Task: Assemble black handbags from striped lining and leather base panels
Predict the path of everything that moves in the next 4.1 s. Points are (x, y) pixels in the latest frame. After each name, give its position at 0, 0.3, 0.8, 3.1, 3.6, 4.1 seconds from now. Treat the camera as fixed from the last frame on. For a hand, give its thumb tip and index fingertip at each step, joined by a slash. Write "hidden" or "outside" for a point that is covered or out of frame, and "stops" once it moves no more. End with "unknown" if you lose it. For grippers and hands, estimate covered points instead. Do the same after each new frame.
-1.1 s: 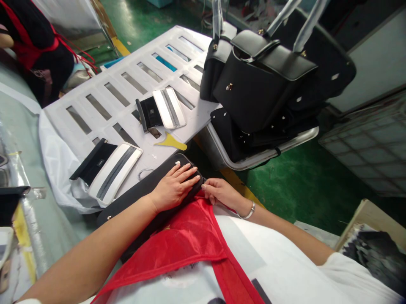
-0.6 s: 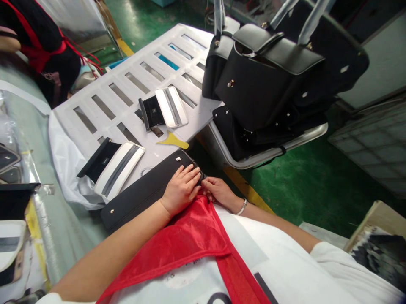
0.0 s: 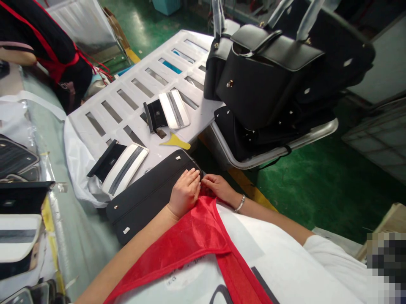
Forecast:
black handbag body with studded base: (152, 194) (151, 193) (166, 195) outside hidden outside
left hand: (199, 184)/(203, 177) (200, 186)/(202, 176) (182, 160)/(174, 146) unknown
right hand: (201, 180)/(203, 187) (203, 179)/(201, 181) (190, 164)/(188, 172) outside unknown

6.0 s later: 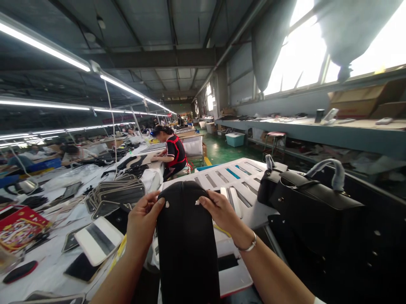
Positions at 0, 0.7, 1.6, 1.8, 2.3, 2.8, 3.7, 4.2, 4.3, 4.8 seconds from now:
black handbag body with studded base: (187, 245) (212, 261) (207, 260) (207, 263) (199, 266) (194, 245) (190, 246) (188, 243) (188, 244) (189, 247)
left hand: (164, 199)/(160, 192) (205, 204)/(207, 203) (218, 202)/(209, 204) (222, 203)/(210, 205) (216, 206)/(206, 210) (182, 209)/(175, 215) (179, 207)/(182, 219) (176, 210)/(181, 214) (175, 210)/(180, 213) (178, 210)/(182, 216)
right hand: (200, 198)/(205, 208) (229, 203)/(224, 205) (219, 206)/(224, 215) (218, 208)/(228, 216) (213, 207)/(219, 216) (223, 186)/(222, 195) (213, 194)/(219, 206) (203, 206)/(215, 216) (204, 205)/(216, 216) (208, 205)/(216, 216)

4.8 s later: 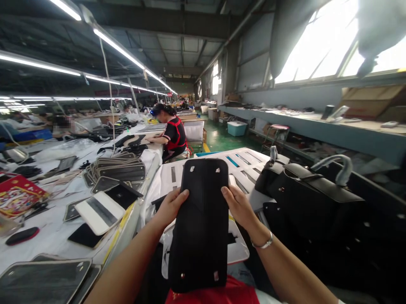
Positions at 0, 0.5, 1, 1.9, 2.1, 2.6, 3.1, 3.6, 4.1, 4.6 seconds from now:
black handbag body with studded base: (201, 225) (205, 228) (211, 226) (216, 228) (210, 225) (210, 225) (216, 222) (214, 224) (204, 230) (210, 210)
left hand: (191, 191)/(193, 197) (191, 200)/(190, 204) (197, 206)/(189, 214) (199, 215)/(201, 219) (199, 197)/(194, 202) (200, 189)/(194, 204) (200, 191)/(199, 202) (202, 185)/(195, 197) (201, 197)/(201, 212) (175, 196)/(181, 212)
right hand: (222, 188)/(228, 199) (225, 200)/(237, 212) (231, 197)/(240, 211) (231, 190)/(224, 194) (231, 192)/(229, 200) (228, 193)/(224, 201) (229, 185)/(226, 187) (228, 188)/(223, 193) (222, 179)/(215, 183) (235, 171)/(231, 173)

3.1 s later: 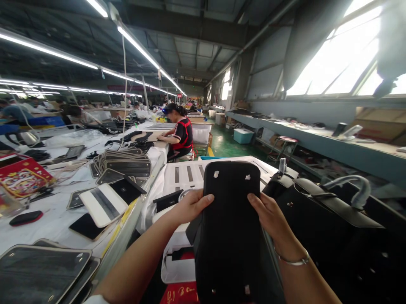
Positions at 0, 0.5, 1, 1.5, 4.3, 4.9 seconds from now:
black handbag body with studded base: (230, 232) (227, 234) (218, 239) (222, 218) (223, 197) (309, 254)
left hand: (216, 197)/(213, 208) (217, 191)/(209, 202) (221, 205)/(216, 220) (187, 198)/(191, 216) (217, 234)/(221, 217) (241, 194)/(246, 198)
right hand: (246, 195)/(241, 196) (245, 198)/(237, 201) (240, 187)/(230, 190) (250, 180)/(244, 182) (280, 252)/(266, 247) (378, 267)/(375, 261)

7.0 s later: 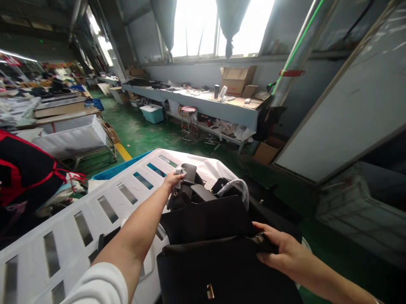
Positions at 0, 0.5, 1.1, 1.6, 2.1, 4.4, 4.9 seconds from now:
black handbag body with studded base: (219, 262) (227, 280) outside outside hidden hidden hidden
black handbag with wrapped handle: (222, 194) (222, 194) (222, 194) (169, 281) (169, 276) hidden hidden
black handbag with wrapped handle: (185, 190) (172, 192) (159, 227) (109, 297) outside hidden hidden
white slotted board: (108, 215) (108, 215) (108, 215) (108, 215) (108, 215) (81, 250) (66, 248)
left hand: (186, 173)/(181, 172) (174, 217)/(183, 198) (155, 280)/(164, 241) outside outside (152, 250)/(161, 229) (123, 227)/(129, 202)
right hand: (256, 253)/(250, 245) (257, 257)/(250, 249) (244, 211)/(248, 207) outside/(173, 255) outside unknown

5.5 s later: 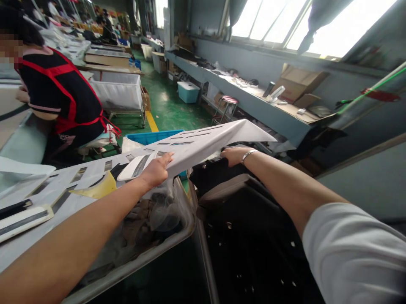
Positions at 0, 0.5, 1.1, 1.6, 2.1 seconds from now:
black handbag body with studded base: (232, 198) (216, 200) (228, 180) (232, 176) (251, 192)
white slotted board: (143, 160) (150, 162) (146, 161) (147, 161) (154, 159)
left hand: (163, 172)/(174, 153) (168, 178)/(179, 161) (165, 174)/(175, 157) (160, 171)/(171, 153) (162, 171)/(174, 155)
right hand: (232, 165)/(225, 158) (223, 213)/(222, 187) (243, 175)/(245, 178) (251, 169)/(251, 172) (250, 168)/(249, 169)

